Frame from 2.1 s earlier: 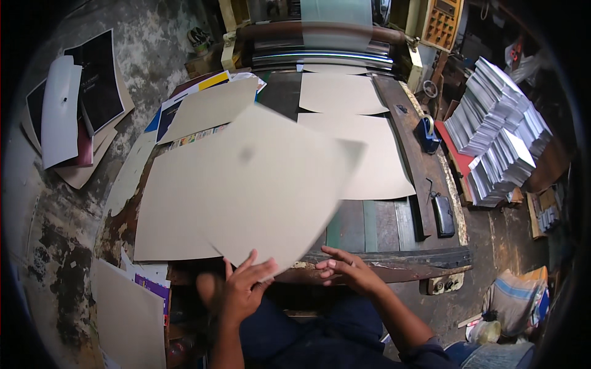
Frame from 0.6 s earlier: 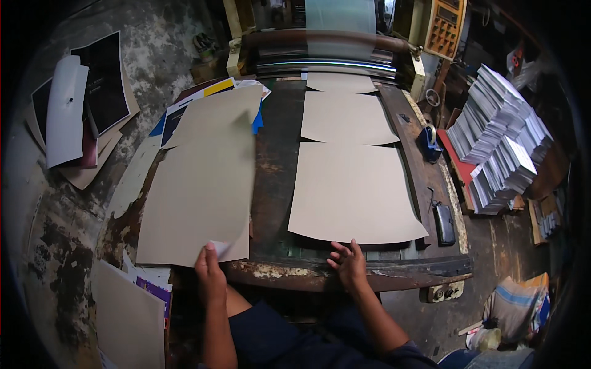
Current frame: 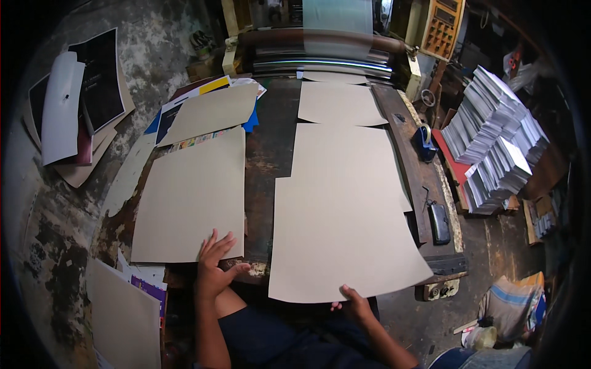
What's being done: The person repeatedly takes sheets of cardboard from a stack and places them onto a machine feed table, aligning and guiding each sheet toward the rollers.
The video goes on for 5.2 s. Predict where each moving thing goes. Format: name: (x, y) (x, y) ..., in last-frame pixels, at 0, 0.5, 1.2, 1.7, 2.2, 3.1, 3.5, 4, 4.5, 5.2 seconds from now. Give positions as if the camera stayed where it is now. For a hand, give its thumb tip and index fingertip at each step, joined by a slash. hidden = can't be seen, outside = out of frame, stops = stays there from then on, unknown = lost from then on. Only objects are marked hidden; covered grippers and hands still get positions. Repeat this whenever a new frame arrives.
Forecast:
beige cardboard sheet: (342, 235) (348, 249) (352, 209) (323, 110) stops
beige cardboard sheet: (194, 198) (194, 198) (179, 186) (300, 210) (346, 258) (352, 230) (333, 154) stops
beige cardboard sheet: hidden hidden hidden (188, 200) (188, 200) (183, 193) (260, 196) (334, 242) (333, 238) (346, 242)
stack of cardboard sheets: (194, 200) (194, 200) (194, 200) (194, 200) (194, 200) (194, 200) (194, 200) (194, 200) (166, 215) (190, 201)
left hand: (249, 265)/(236, 242) (238, 257)/(228, 242) (176, 239)/(187, 231) (264, 278)/(271, 277) (241, 262)/(230, 243) (185, 237)/(194, 231) (251, 267)/(254, 268) (239, 254)/(227, 240) (228, 232)/(215, 230) (223, 245)/(200, 242)
right hand: (344, 286)/(335, 294) (347, 306)/(335, 309) (355, 257)/(343, 262) (353, 260)/(336, 257) (344, 311)/(332, 315) (356, 281)/(340, 284) (362, 275)/(354, 269) (354, 290)/(347, 295) (359, 286)/(351, 287) (354, 291)/(345, 295)

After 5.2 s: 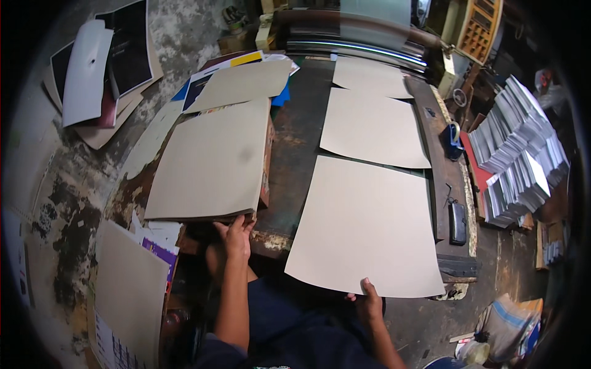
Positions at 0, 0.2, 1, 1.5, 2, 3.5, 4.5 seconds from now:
beige cardboard sheet: (368, 224) (372, 224) (381, 171) (376, 144) (366, 71) stops
stack of cardboard sheets: (214, 164) (222, 164) (227, 158) stops
beige cardboard sheet: hidden hidden (228, 156) (231, 150) (317, 160) (374, 123) (374, 123)
beige cardboard sheet: hidden hidden hidden hidden (200, 163) (356, 200) (366, 213)
left hand: (242, 214)/(218, 210) (245, 229)/(223, 218) (259, 186)/(246, 160) (256, 214)/(254, 204) (283, 241)/(287, 236) (290, 259)/(292, 246) (260, 209)/(260, 202)
right hand: (366, 277)/(357, 280) (364, 279)/(352, 282) (375, 210)/(367, 214) (379, 181)/(370, 185) (352, 215)/(339, 220) (368, 253)/(360, 258) (378, 279)/(363, 276)

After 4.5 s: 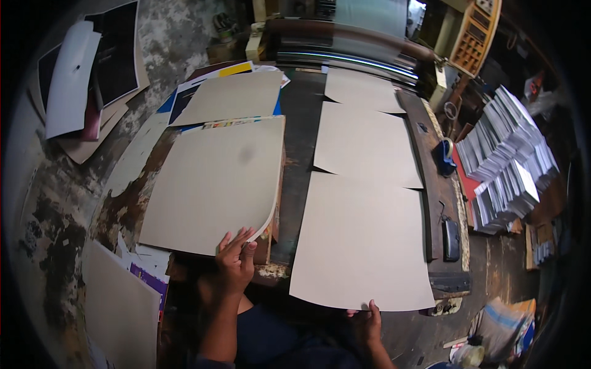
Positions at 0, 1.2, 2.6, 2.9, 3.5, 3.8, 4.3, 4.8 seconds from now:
stack of cardboard sheets: (217, 184) (190, 180) (228, 193) stops
beige cardboard sheet: (362, 240) (427, 101) stops
beige cardboard sheet: (217, 184) (186, 176) (349, 212) (379, 243) (379, 178) (383, 169) (406, 90) (406, 90)
beige cardboard sheet: hidden hidden (194, 201) (194, 201) (220, 188) (211, 178) (380, 247) (405, 238)
left hand: (254, 241)/(253, 233) (252, 239)/(251, 242) (279, 276)/(279, 274) (273, 273)/(261, 247) (248, 247)/(247, 240) (207, 234)/(220, 229) (283, 287)/(271, 254) (241, 242)/(243, 238)
right hand: (374, 300)/(358, 298) (218, 155)/(214, 127) (348, 263)/(336, 257) (339, 285)/(333, 290) (358, 212)/(347, 214) (361, 203)/(351, 205) (346, 295)/(336, 299) (360, 272)/(344, 276)

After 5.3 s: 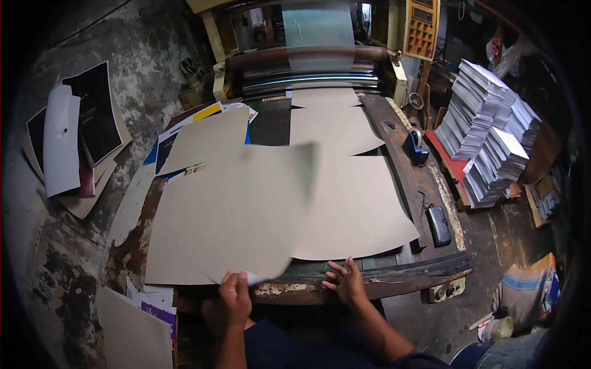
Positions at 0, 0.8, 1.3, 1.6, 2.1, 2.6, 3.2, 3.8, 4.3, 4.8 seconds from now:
beige cardboard sheet: (238, 212) (353, 273) (347, 250) (347, 233) (340, 174) stops
beige cardboard sheet: hidden (208, 220) (205, 219) (205, 219) (230, 216) (345, 261) (352, 270) (351, 241) (350, 215) (331, 118)
beige cardboard sheet: hidden hidden hidden hidden hidden (206, 219) (206, 219) (206, 219) (201, 214) (304, 229)
left hand: (243, 274)/(247, 280) (251, 281)/(240, 264) (241, 266)/(240, 261) (244, 269)/(243, 263) (239, 274)/(247, 271) (270, 297)/(260, 271) (248, 274)/(241, 261) (248, 270)/(245, 265) (222, 265)/(225, 259) (283, 314)/(283, 308)
right hand: (350, 257)/(340, 259) (358, 330)/(347, 335) (361, 300)/(348, 303) (363, 281)/(349, 286) (363, 278)/(359, 271) (357, 305)/(350, 305) (355, 327)/(342, 332) (357, 289)/(343, 295) (357, 260)/(344, 263) (346, 278)/(334, 281)

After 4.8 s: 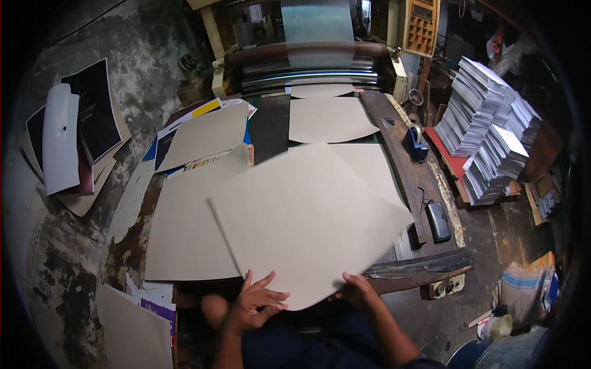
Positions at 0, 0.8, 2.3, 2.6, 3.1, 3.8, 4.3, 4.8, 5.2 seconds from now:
beige cardboard sheet: (303, 223) (351, 261) (314, 106) stops
beige cardboard sheet: (185, 228) (205, 214) (330, 238) (347, 264) (347, 252) (312, 108) stops
beige cardboard sheet: hidden hidden (204, 215) (204, 215) (203, 215) (231, 216) (345, 262) (353, 275) (348, 261)
left hand: (282, 309)/(282, 303) (242, 265)/(238, 257) (268, 288)/(273, 284) (258, 280)/(245, 260) (240, 261)/(241, 257) (258, 270)/(259, 271) (269, 285)/(260, 267) (246, 265)/(241, 255) (234, 256)/(235, 250)
right hand: (345, 274)/(333, 276) (354, 314)/(340, 316) (349, 279)/(343, 280) (353, 311)/(345, 316) (357, 303)/(349, 308) (374, 275)/(372, 270) (360, 304)/(353, 307) (358, 329)/(346, 335) (360, 313)/(346, 318)

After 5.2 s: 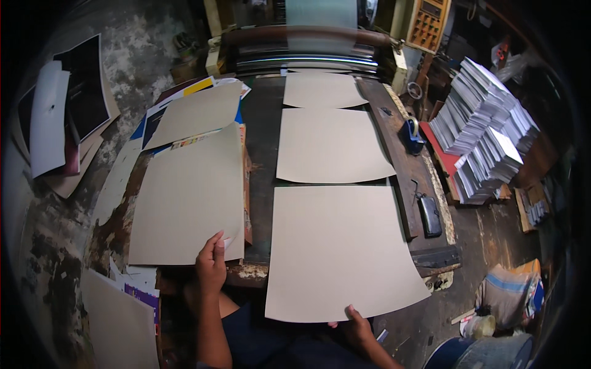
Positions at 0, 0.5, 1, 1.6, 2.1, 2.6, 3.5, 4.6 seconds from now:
beige cardboard sheet: (340, 251) (336, 221) (334, 211) (334, 169) (326, 148) (320, 119) stops
beige cardboard sheet: (191, 196) (186, 198) (186, 204) (190, 199) (175, 197) (260, 214) (333, 180) (308, 144)
beige cardboard sheet: hidden hidden hidden hidden hidden (167, 221) (188, 200) (336, 251)
left hand: (220, 241)/(222, 234) (226, 245)/(228, 242) (217, 245)/(219, 243) (225, 246)/(225, 240) (195, 245)/(203, 239) (280, 271)/(284, 266) (220, 251)/(220, 244) outside/(371, 358)
right hand: (349, 305)/(334, 309) (347, 287)/(344, 279) outside (274, 195)/(277, 172) (335, 157)/(347, 150) (336, 249)/(332, 254) (337, 218)/(328, 223) (347, 310)/(340, 318)

